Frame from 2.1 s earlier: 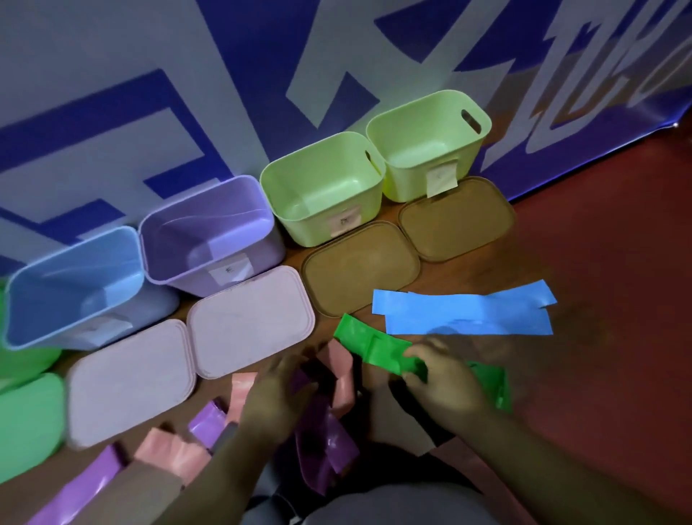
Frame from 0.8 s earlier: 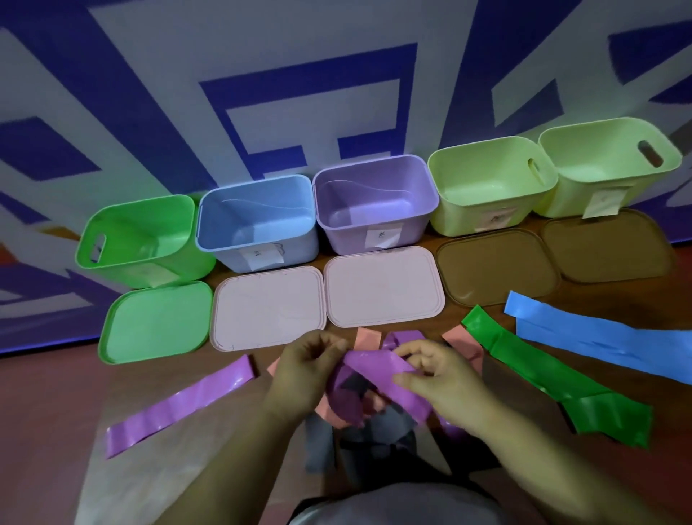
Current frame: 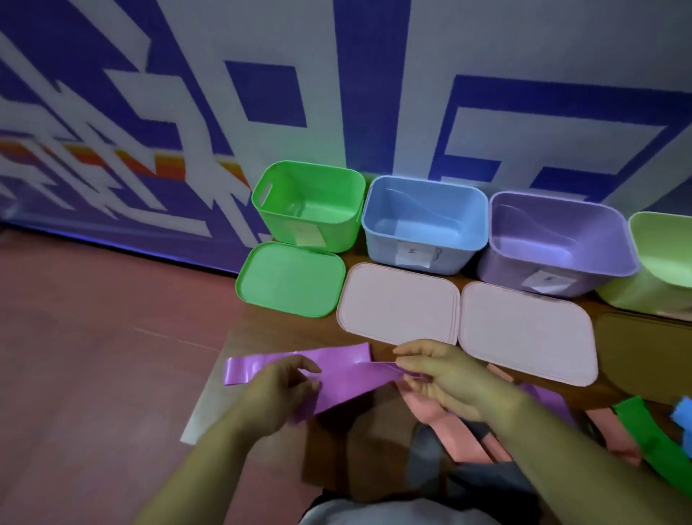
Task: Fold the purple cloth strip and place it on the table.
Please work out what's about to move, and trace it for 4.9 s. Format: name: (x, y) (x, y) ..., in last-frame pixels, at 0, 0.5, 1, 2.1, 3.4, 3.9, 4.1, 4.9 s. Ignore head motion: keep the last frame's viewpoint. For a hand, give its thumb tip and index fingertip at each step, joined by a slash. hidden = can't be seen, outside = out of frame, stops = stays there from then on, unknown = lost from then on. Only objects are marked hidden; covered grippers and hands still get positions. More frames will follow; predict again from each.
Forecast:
purple cloth strip: (346, 384) (311, 355) stops
purple cloth strip: (549, 403) (549, 403) (549, 403) (595, 438) (568, 427) (417, 406) (383, 405) (334, 346)
left hand: (316, 381)/(316, 378) (302, 358)/(303, 335) (387, 392)/(392, 364) (551, 420)/(560, 385) (492, 387)/(504, 382) (330, 386)/(336, 380) (327, 400)/(334, 378) (308, 363)/(317, 346)
right hand: (399, 366)/(393, 357) (380, 346)/(390, 326) (470, 413)/(468, 388) (596, 474)/(591, 444) (574, 449)/(564, 413) (450, 405)/(431, 386) (417, 387)/(395, 374) (384, 351)/(378, 336)

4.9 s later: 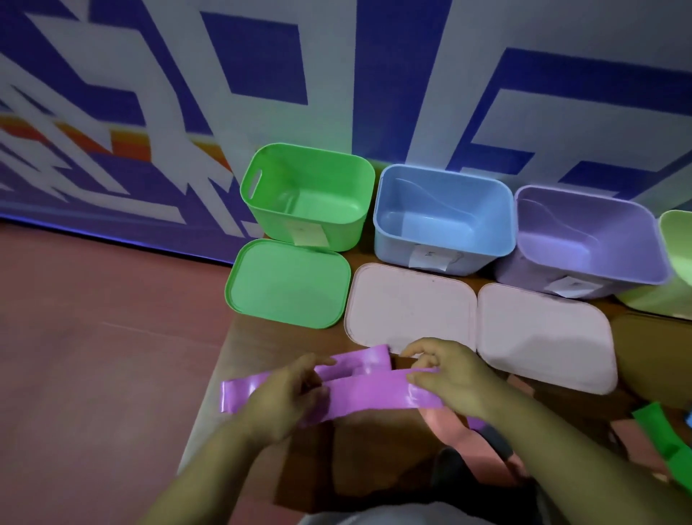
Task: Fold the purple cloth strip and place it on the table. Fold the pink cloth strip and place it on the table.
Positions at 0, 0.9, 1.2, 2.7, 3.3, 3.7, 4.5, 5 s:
purple cloth strip: (365, 392) (307, 374) (300, 398) (300, 398) (300, 398) (300, 398) hidden hidden
purple cloth strip: (476, 421) (473, 398) (484, 413) (468, 404) (407, 394) (363, 386) (325, 372) (312, 378)
left hand: (322, 391)/(332, 373) (372, 392)/(378, 355) (381, 392)/(378, 352) (428, 378)/(442, 359) (356, 386)/(373, 381) (289, 366)/(308, 364) (286, 386)/(287, 358) (376, 425)/(377, 384)
right hand: (409, 377)/(402, 360) (472, 410)/(463, 381) (493, 409)/(475, 386) (496, 403)/(493, 358) (443, 405)/(431, 371) (405, 399)/(393, 370) (433, 368)/(428, 360) (478, 450)/(480, 418)

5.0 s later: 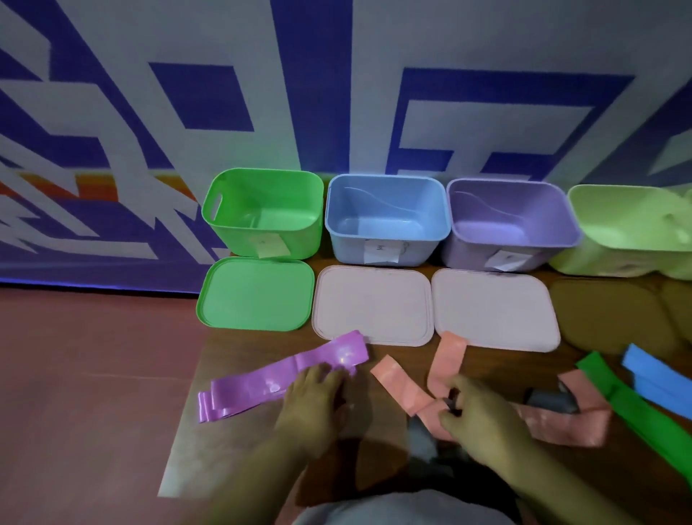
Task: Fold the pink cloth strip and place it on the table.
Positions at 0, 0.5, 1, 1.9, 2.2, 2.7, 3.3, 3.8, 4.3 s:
pink cloth strip: (413, 398) (448, 404) (565, 439) (377, 470) (333, 435) (295, 444) stops
pink cloth strip: (447, 364) (447, 364) (447, 364) (447, 364) (447, 364) (447, 364) (448, 362) (443, 366) (528, 372)
left hand: (348, 406)/(346, 370) (407, 409)/(413, 384) (538, 421)/(543, 424) (318, 511)/(344, 494) (285, 472)/(295, 437) (354, 417)/(358, 380) (388, 375)/(385, 350) (396, 382)/(392, 360) (491, 367)/(486, 334)
right hand: (441, 413)/(442, 385) (475, 425)/(463, 384) (598, 440)/(565, 415) (426, 434)/(414, 435) (384, 406)/(375, 395) (453, 369)/(467, 358) (458, 348)/(460, 332) (459, 345)/(449, 332) (531, 327)/(534, 317)

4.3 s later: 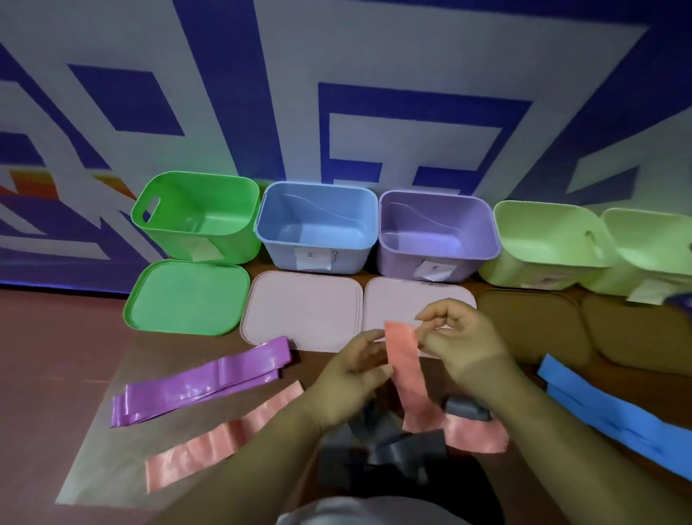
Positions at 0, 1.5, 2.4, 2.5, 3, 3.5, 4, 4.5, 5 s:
pink cloth strip: (409, 377) (327, 422) (248, 427) (252, 424) (209, 444) stops
pink cloth strip: (478, 435) (478, 435) (478, 435) (478, 435) (478, 435) (471, 424) (489, 413) (475, 381) (363, 404)
left hand: (388, 373)/(389, 340) (311, 417)/(315, 403) (184, 453)/(199, 422) (206, 453)/(217, 413) (351, 413)/(358, 375) (421, 413)/(425, 386) (432, 406)/(445, 387) (402, 350)/(418, 339) (260, 394)/(270, 385)
right hand: (420, 334)/(417, 324) (349, 436)/(322, 398) (296, 397)/(303, 370) (310, 393)/(315, 370) (443, 421)/(436, 397) (498, 432)/(487, 415) (513, 426)/(519, 415) (518, 397)/(505, 370) (421, 410)/(403, 397)

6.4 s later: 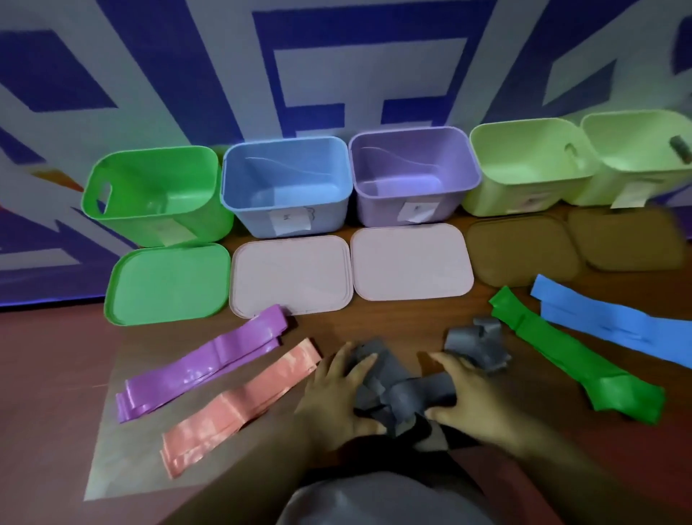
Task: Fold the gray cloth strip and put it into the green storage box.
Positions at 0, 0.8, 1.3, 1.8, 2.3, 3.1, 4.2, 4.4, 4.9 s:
gray cloth strip: (376, 368) (403, 392) (446, 341) (446, 329) (444, 331) (433, 339) (416, 329) (420, 327) (389, 329)
bunch of gray cloth strips: (402, 394) (410, 400) (444, 349) (449, 344) (435, 344) (433, 352) (496, 357) stops
left hand: (381, 428)/(372, 352) (375, 378)/(375, 356) (428, 336)/(423, 311) (425, 355)/(402, 312) (432, 390)/(421, 340) (409, 380)/(405, 354) (392, 309)/(391, 284) (395, 326)/(398, 308) (366, 323)/(376, 319)
right hand: (426, 409)/(431, 348) (438, 396)/(426, 368) (491, 353)/(484, 320) (499, 357)/(496, 324) (486, 366)/(476, 336) (465, 375)/(455, 345) (422, 329)/(422, 308) (428, 326)/(428, 309) (442, 325)/(439, 314)

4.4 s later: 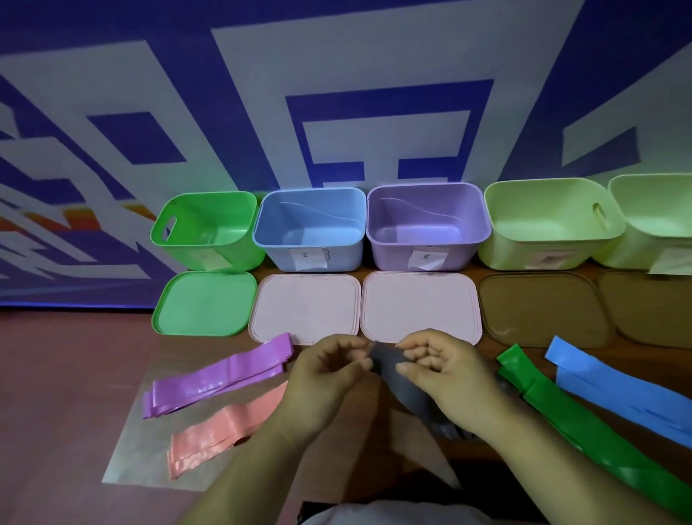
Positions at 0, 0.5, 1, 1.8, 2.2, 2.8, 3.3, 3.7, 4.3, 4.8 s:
gray cloth strip: (389, 368) (365, 367) (353, 377) (361, 369) (370, 366) (369, 339) (361, 297) (375, 282) (385, 282) (364, 323)
gray cloth strip: hidden (416, 381) (427, 379) (430, 380) (436, 386) (428, 387) (380, 326) (354, 309) (372, 293) (361, 329)
left hand: (366, 364)/(369, 347) (345, 358)/(354, 355) (337, 357)/(345, 351) (343, 338)/(347, 336) (349, 325)/(351, 322) (355, 301)/(362, 298) (346, 214)/(360, 203) (341, 181)/(357, 165) (351, 218)/(364, 193) (354, 275)/(361, 271)
right hand: (401, 369)/(399, 352) (422, 371)/(418, 359) (430, 369)/(426, 345) (437, 363)/(427, 354) (439, 359)/(427, 350) (434, 351)/(420, 345) (404, 249)/(393, 231) (393, 190)/(397, 168) (401, 207)/(412, 189) (399, 285)/(403, 274)

